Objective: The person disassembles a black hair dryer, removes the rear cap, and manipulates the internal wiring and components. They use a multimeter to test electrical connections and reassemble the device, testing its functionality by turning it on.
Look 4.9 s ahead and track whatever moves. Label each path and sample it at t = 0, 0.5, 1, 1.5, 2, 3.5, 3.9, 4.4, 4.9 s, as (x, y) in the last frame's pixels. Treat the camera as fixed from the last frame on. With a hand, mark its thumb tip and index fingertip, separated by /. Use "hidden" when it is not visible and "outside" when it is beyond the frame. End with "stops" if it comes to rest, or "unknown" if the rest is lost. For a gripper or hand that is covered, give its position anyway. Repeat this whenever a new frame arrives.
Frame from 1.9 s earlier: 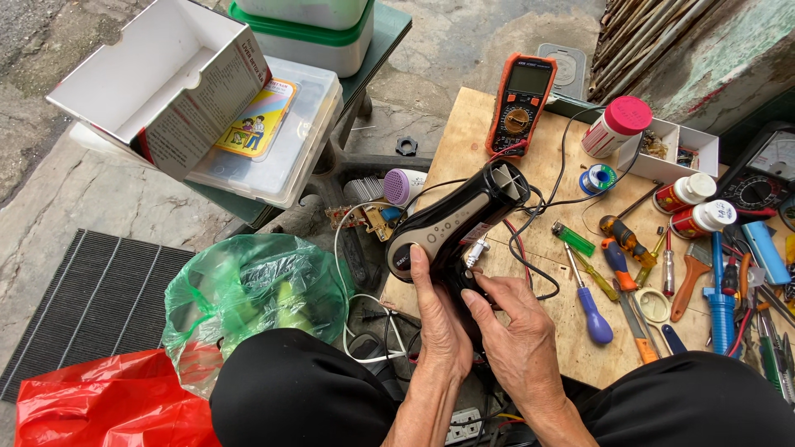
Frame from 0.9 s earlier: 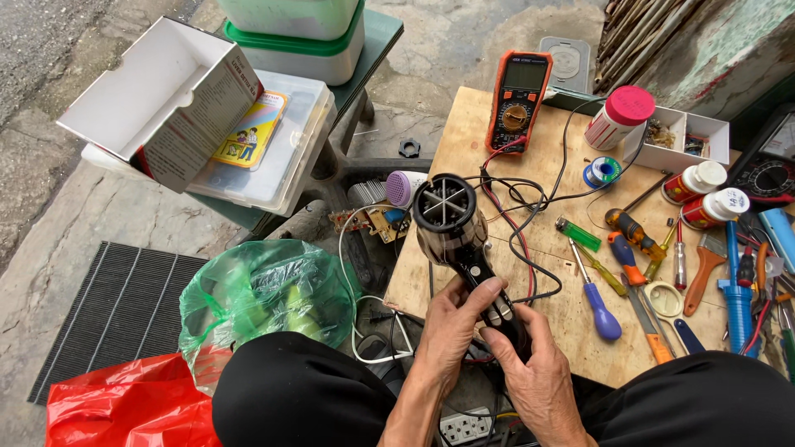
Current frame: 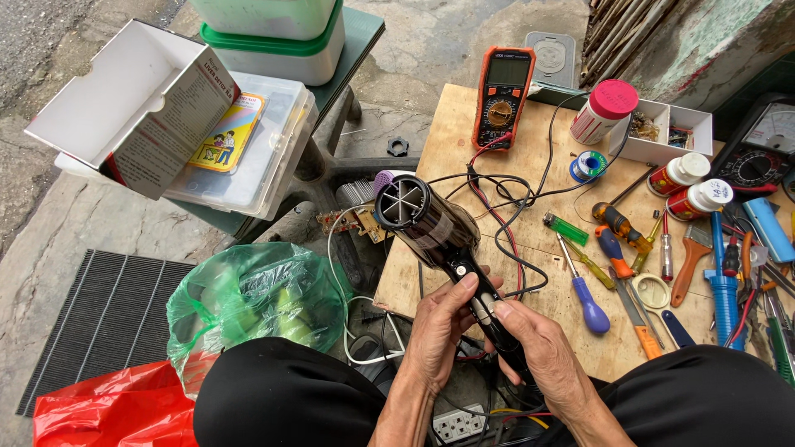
black hair dryer with cord: (445, 246) (447, 245) (455, 230) (442, 247) (462, 241) (482, 321) (476, 328) (485, 336) (488, 337)
left hand: (474, 285)/(497, 288) (476, 281)/(491, 284) (477, 284)/(498, 272) (484, 294)/(499, 307) (486, 296)/(480, 287) (476, 355)/(493, 361) (475, 360)/(490, 365) (478, 361)/(482, 377) (478, 363)/(484, 374)
right hand: (500, 311)/(488, 337) (495, 317)/(471, 334) (514, 323)/(484, 349) (511, 337)/(481, 367) (477, 350)/(487, 333) (502, 362)/(498, 349) (497, 358)/(495, 362) (496, 357)/(488, 349) (497, 359)/(494, 351)

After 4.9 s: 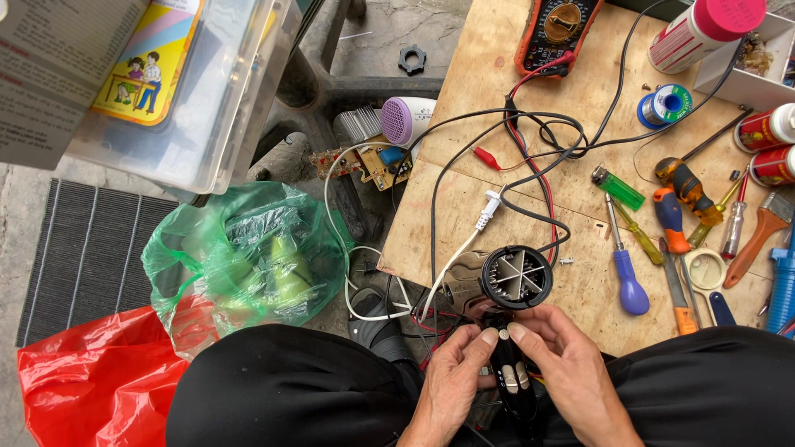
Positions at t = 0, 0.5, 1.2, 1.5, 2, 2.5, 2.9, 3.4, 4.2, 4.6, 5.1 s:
black hair dryer with cord: (507, 310) (503, 293) (512, 283) (496, 288) (491, 284) (497, 283) (496, 282) (494, 281) (491, 284) (493, 281) (514, 233)
left hand: (493, 340)/(498, 349) (530, 378)/(518, 341) (539, 404)/(523, 334) (533, 412)/(503, 326) (528, 407)/(487, 322) (528, 408)/(489, 323) (530, 407)/(492, 321) (531, 406)/(496, 321) (529, 404)/(498, 322) (529, 405)/(510, 329) (519, 373)/(469, 292)
right hand: (515, 337)/(511, 325) (519, 354)/(509, 330) (537, 340)/(529, 328) (520, 361)/(500, 333) (522, 368)/(505, 336) (539, 349)/(503, 334) (522, 360)/(505, 332) (523, 361)/(505, 332) (518, 359)/(503, 328) (522, 364)/(505, 328) (504, 319)/(493, 299)

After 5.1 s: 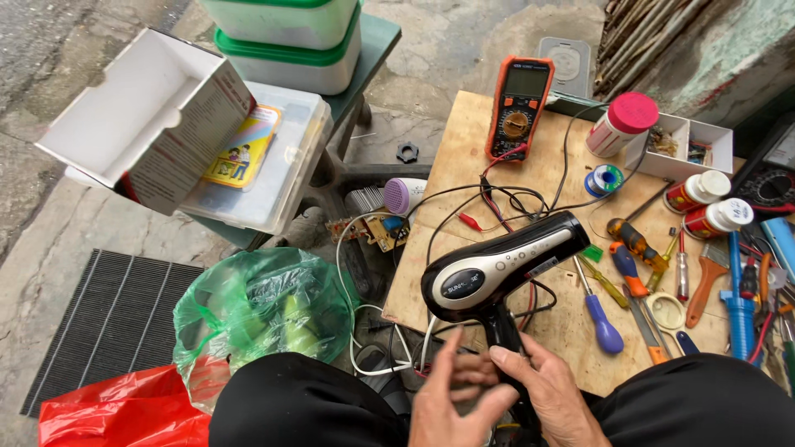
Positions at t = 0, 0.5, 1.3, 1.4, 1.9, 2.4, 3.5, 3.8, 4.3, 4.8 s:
black hair dryer with cord: (497, 279) (472, 265) (347, 105) (299, 69) (448, 261) (417, 311) (467, 257) (451, 265) (409, 173) (469, 197)
left hand: (510, 397)/(463, 330) (438, 323)/(478, 337) (358, 165)/(398, 166) (317, 143)/(359, 177) (491, 374)/(455, 286) (413, 394)/(415, 345) (465, 348)/(459, 281) (437, 378)/(434, 345) (419, 215)/(422, 194) (348, 302)/(378, 241)
right hand: (495, 353)/(485, 340) (492, 348)/(470, 363) unknown

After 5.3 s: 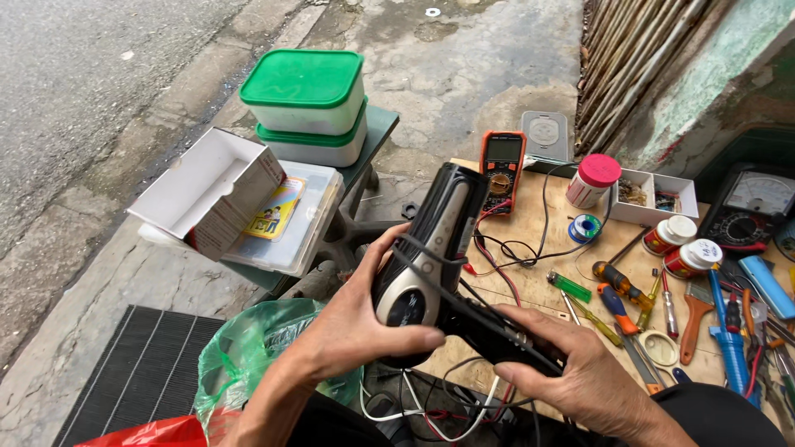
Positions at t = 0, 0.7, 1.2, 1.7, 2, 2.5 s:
black hair dryer with cord: (435, 279) (387, 253) (419, 259) (445, 354) (440, 285) (453, 287)
left hand: (438, 347)/(411, 228) (383, 315)/(355, 209) (418, 358)/(382, 219) (402, 441)/(437, 280) (425, 382)/(390, 209) (452, 350)/(428, 239)
right hand: (502, 376)/(493, 313) (582, 332)/(554, 305) (473, 342)/(455, 344) (576, 225)/(563, 202) (473, 344)/(462, 353) (578, 405)/(562, 365)

